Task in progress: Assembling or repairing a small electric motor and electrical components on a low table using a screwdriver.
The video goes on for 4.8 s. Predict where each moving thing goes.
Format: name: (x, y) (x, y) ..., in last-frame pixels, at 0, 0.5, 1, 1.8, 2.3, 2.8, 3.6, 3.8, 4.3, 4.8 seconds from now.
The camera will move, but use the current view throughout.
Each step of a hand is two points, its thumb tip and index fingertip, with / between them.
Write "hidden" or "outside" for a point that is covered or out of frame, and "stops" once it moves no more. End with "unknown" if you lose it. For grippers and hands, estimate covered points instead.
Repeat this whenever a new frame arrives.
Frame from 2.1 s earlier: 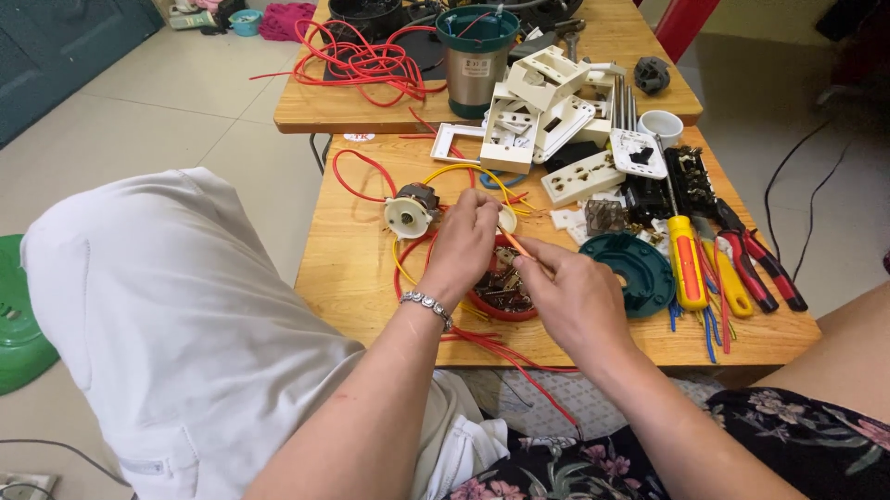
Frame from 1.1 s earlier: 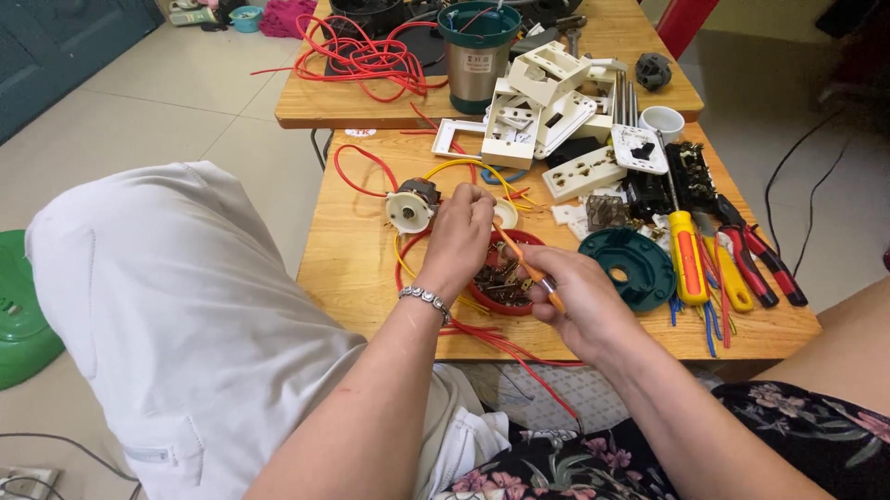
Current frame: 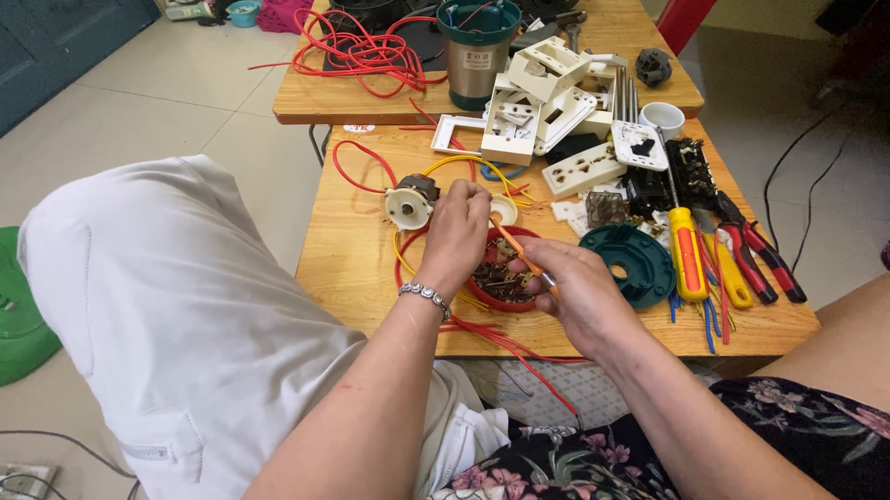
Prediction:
left hand: (481, 199)/(489, 199) (482, 199)/(489, 200) (480, 198)/(488, 199) (482, 202)/(488, 201) (469, 187)/(492, 196) (469, 191)/(493, 198) (471, 191)/(494, 195) (474, 189)/(493, 186) (490, 224)/(496, 204) (485, 220)/(484, 204)
right hand: (526, 248)/(520, 240) (521, 251)/(517, 244) (508, 259)/(511, 246) (521, 250)/(515, 246) (518, 254)/(516, 243) (514, 263)/(518, 242) (516, 259)/(517, 242) (514, 259)/(514, 242) (533, 265)/(528, 249) (534, 265)/(529, 250)

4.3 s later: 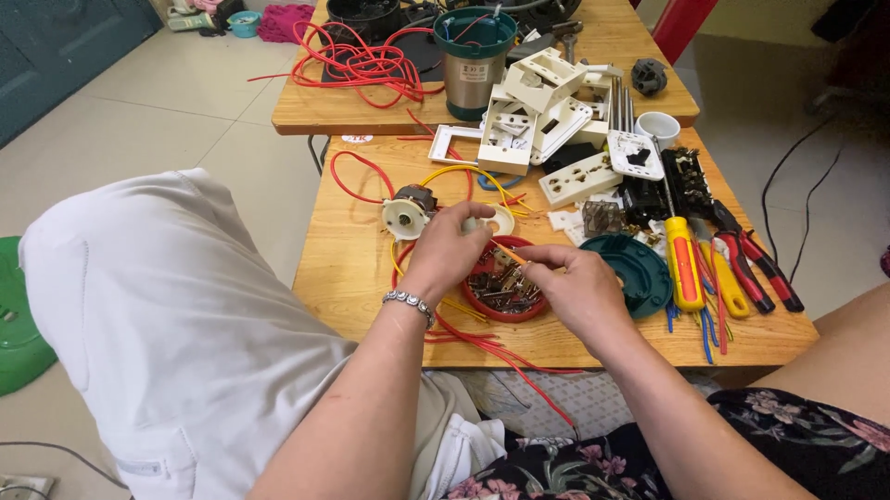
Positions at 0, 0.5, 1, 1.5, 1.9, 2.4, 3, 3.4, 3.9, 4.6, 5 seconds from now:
round cream plastic socket core: (471, 225) (463, 223) (460, 210) (465, 212) (469, 223) (472, 227) (473, 229) (474, 228) (489, 226) hidden hidden
left hand: (486, 233)/(492, 214) (481, 229)/(480, 214) (445, 192)/(460, 190) (445, 188)/(465, 202) (459, 196)/(470, 195) (456, 197)/(478, 195) (466, 201)/(484, 198) (477, 200)/(488, 203) (481, 207)/(499, 211) (482, 215)/(495, 223) (474, 215)/(487, 226)
right hand: (529, 274)/(524, 258) (529, 275)/(525, 259) (530, 265)/(528, 254) (521, 260)/(519, 246) (522, 261)/(515, 252) (522, 258)/(515, 249) (518, 259)/(511, 250) (520, 255)/(510, 255) (523, 255)/(514, 259) (526, 265)/(518, 253) (517, 268)/(513, 242)

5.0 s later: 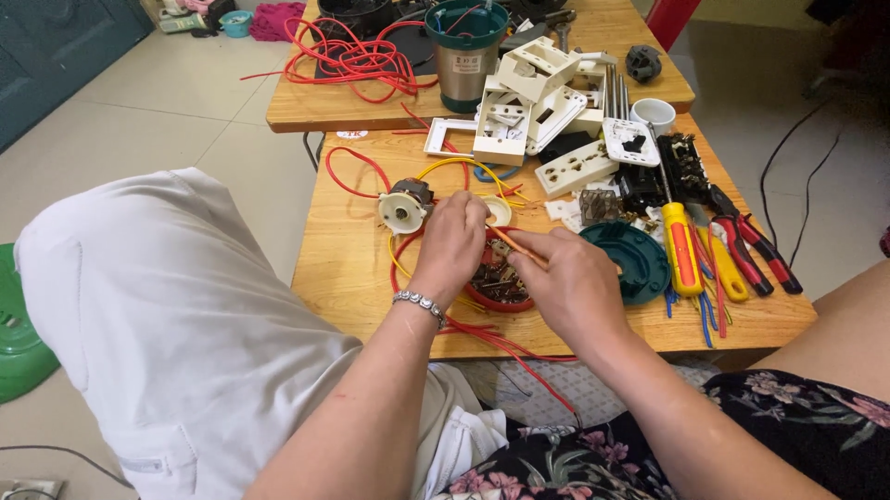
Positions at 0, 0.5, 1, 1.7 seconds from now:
small orange tester screwdriver: (523, 250) (514, 251) (525, 269) (520, 262)

